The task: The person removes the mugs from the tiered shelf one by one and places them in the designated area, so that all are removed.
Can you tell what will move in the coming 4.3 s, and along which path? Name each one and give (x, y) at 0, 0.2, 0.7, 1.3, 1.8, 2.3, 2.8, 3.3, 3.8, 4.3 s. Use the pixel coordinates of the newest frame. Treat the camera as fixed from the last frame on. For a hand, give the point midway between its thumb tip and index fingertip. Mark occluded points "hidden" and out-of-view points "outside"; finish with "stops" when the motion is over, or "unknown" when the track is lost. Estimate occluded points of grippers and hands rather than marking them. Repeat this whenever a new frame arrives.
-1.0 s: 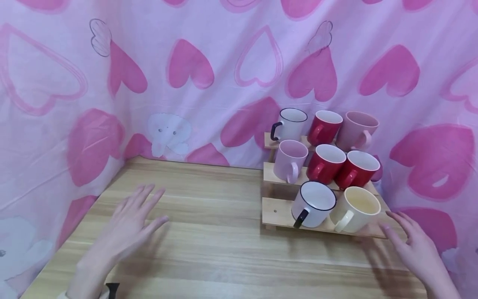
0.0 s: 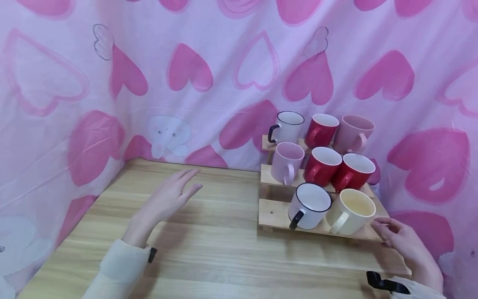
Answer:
white mug with black rim and handle: (288, 128) (288, 128) (288, 128) (288, 128) (288, 127) (287, 127) (278, 115) (254, 122) (227, 140) (211, 149)
left hand: (199, 177) (209, 169) (242, 154) (265, 128) (277, 131) (277, 130) (267, 118) (239, 127) (212, 147) (200, 157)

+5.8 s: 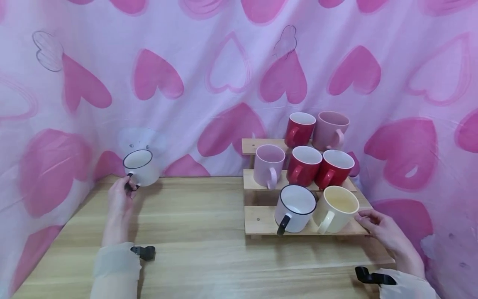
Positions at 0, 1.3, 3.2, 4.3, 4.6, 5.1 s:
white mug with black rim and handle: (141, 168) (120, 181) hidden (115, 185) stops
left hand: (128, 178) (100, 186) unknown

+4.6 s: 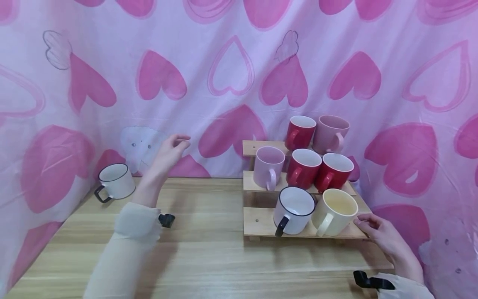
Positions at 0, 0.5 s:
left hand: (189, 139) (235, 136)

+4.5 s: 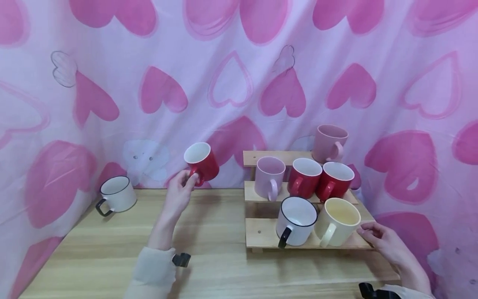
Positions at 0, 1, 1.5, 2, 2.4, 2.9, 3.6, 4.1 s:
red mug with white interior: (202, 163) (164, 178) (150, 189) (145, 190) stops
left hand: (197, 177) (156, 188) (141, 198) (136, 200) (136, 200) (137, 204) (129, 196) (141, 185)

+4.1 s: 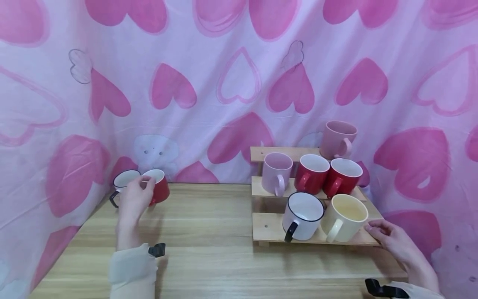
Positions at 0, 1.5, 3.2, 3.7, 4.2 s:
left hand: (152, 179) (293, 157) unknown

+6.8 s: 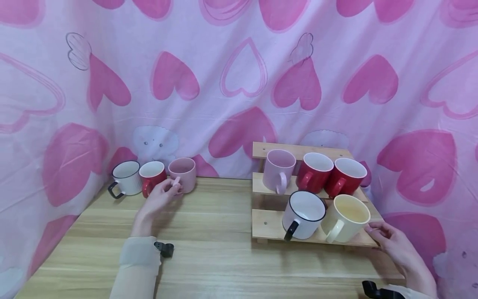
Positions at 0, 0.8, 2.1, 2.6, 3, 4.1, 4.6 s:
left hand: (179, 186) (174, 190) (167, 186) (180, 182) (198, 179) (280, 183) (291, 186)

